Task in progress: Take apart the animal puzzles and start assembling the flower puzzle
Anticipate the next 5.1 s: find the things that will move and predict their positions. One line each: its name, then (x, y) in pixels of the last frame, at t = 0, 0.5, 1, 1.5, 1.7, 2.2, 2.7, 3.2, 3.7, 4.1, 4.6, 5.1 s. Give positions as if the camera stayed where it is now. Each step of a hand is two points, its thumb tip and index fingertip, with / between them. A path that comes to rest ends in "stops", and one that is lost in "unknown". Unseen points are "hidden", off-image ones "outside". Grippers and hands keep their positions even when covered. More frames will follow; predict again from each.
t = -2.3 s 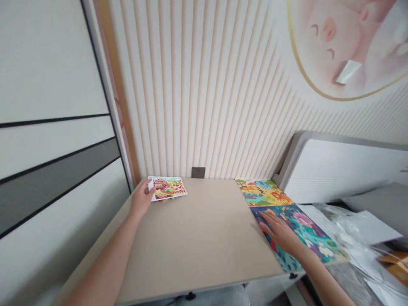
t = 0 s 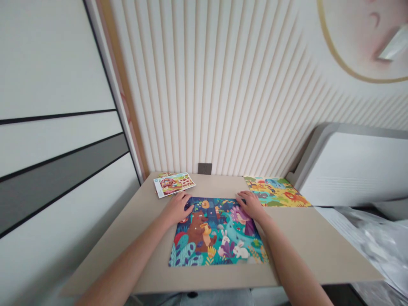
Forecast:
right hand: (237, 198)/(237, 195) (240, 206)/(243, 198) (243, 202)/(242, 197) (239, 201)/(237, 199) (233, 209)/(233, 197) (233, 208)/(231, 199) (237, 201)/(236, 195) (233, 200)/(234, 191) (232, 204)/(233, 192) (229, 199)/(228, 191) (217, 207)/(213, 198) (210, 207)/(206, 198)

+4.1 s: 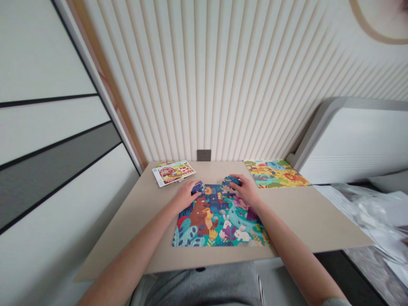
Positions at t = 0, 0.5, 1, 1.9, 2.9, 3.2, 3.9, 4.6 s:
left hand: (201, 192)/(202, 182) (202, 193)/(202, 181) (198, 188)/(198, 181) (207, 200)/(207, 183) (206, 194)/(208, 187) (206, 192)/(207, 192) (207, 196)/(209, 191) (200, 192)/(204, 188)
right hand: (230, 184)/(229, 177) (219, 193)/(214, 184) (212, 193)/(208, 184) (210, 196)/(209, 183) (213, 196)/(213, 186) (214, 194)/(213, 186) (213, 197)/(212, 186) (215, 219)/(208, 197)

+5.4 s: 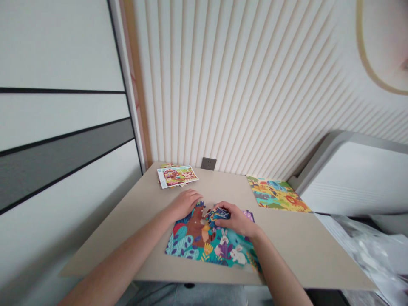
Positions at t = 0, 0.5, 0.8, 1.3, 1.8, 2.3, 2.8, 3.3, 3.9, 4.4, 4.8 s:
blue forest animal jigsaw puzzle: (214, 235) (213, 225) (215, 225) (214, 225) (214, 226) (214, 226) (213, 226) (209, 225) (211, 227) (212, 227) (217, 230)
left hand: (199, 200)/(204, 200) (210, 211)/(212, 204) (215, 224)/(219, 204) (214, 229)/(220, 200) (209, 213)/(215, 203) (207, 206)/(211, 189) (212, 216)/(212, 190) (193, 197)/(198, 192) (197, 209)/(198, 199) (197, 209)/(197, 200) (201, 209)/(200, 202)
right hand: (216, 224)/(214, 211) (224, 200)/(227, 193) (225, 198)/(228, 191) (229, 195)/(233, 189) (228, 196)/(231, 190) (224, 201)/(227, 194) (216, 207)/(217, 193) (221, 180)/(224, 176) (218, 208)/(216, 196) (220, 196)/(219, 186) (239, 221)/(238, 206)

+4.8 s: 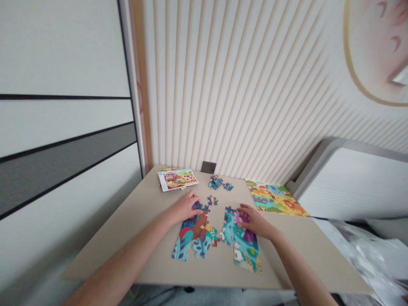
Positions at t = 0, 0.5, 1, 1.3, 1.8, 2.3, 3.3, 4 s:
blue forest animal jigsaw puzzle: (217, 234) (216, 226) (215, 223) (217, 222) (217, 220) (217, 219) (216, 218) (212, 218)
left hand: (201, 212)/(200, 205) (202, 208)/(203, 199) (200, 202)/(200, 197) (201, 200)/(197, 196) (200, 205)/(203, 193) (206, 207)/(206, 196) (207, 205)/(205, 201) (209, 201)/(211, 202)
right hand: (239, 225)/(238, 210) (236, 212)/(235, 204) (240, 196)/(240, 200) (237, 208)/(239, 204) (243, 197)/(245, 191) unknown

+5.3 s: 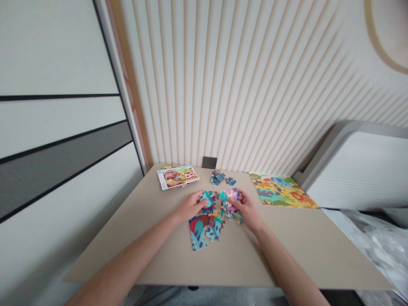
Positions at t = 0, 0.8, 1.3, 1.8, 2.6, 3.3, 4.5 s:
left hand: (211, 201)/(213, 200) (213, 202)/(212, 203) (213, 203)/(214, 201) (214, 204)/(218, 200) (219, 211)/(222, 202) (205, 205)/(209, 197) (202, 207)/(209, 202)
right hand: (232, 198)/(232, 190) (221, 206)/(222, 196) (224, 204)/(225, 195) (226, 202)/(227, 196) (220, 206)/(220, 196) (228, 182)/(228, 180) (237, 195)/(239, 193)

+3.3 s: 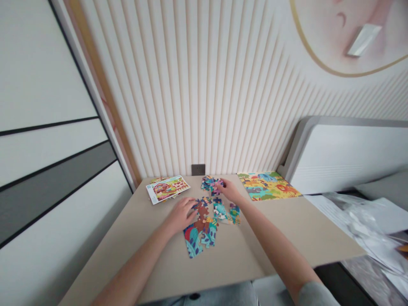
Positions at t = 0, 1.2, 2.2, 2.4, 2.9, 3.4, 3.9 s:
blue forest animal jigsaw puzzle: (207, 221) (206, 227) (206, 228) (205, 230) (205, 231) (203, 233) (202, 228)
right hand: (217, 185)/(218, 184) (226, 196)/(228, 194) (223, 207)/(221, 198) (227, 222)/(221, 211) (226, 229)/(222, 220) (214, 243)/(206, 223) (216, 228)/(216, 218)

